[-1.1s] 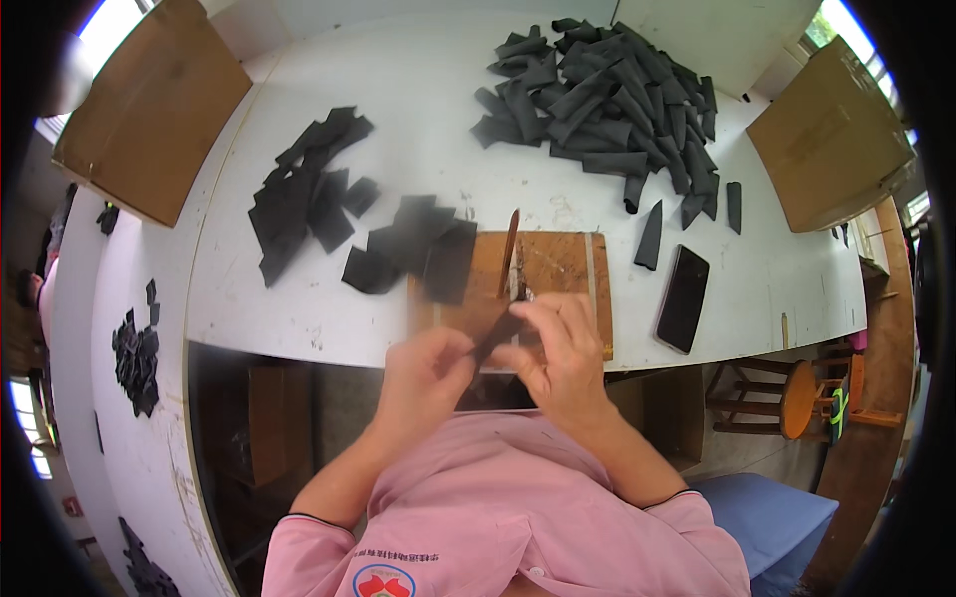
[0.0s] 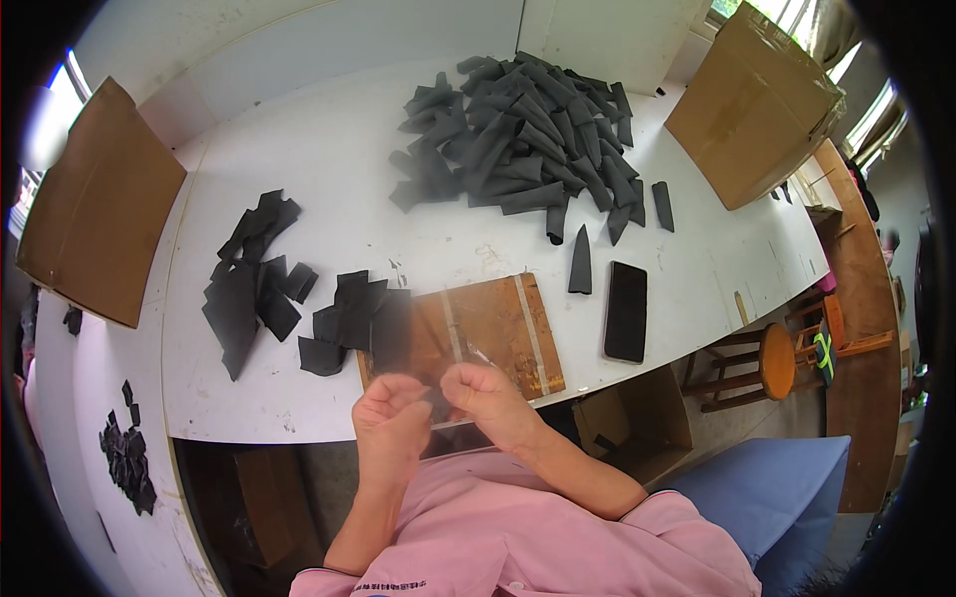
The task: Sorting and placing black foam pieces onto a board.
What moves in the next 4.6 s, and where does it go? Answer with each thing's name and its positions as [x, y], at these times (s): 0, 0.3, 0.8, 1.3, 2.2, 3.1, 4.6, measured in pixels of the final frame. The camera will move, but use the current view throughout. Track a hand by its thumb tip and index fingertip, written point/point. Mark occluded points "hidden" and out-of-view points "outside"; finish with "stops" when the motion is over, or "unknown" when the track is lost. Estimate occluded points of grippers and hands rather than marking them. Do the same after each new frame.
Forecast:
black foam sleeve piece: [438, 403] [435, 405] [409, 336] [410, 297] [403, 314] [441, 326] [408, 332]
left hand: [418, 401]/[410, 382] [444, 408]/[427, 374] [361, 317]/[401, 274] [386, 293]/[385, 293] [395, 323]/[396, 316] [450, 324]/[444, 306] [363, 323]/[371, 279]
right hand: [444, 381]/[445, 396] [452, 389]/[451, 397] [423, 276]/[434, 312] [422, 276]/[435, 308] [435, 335]/[446, 308] [442, 340]/[450, 328] [481, 325]/[501, 297]

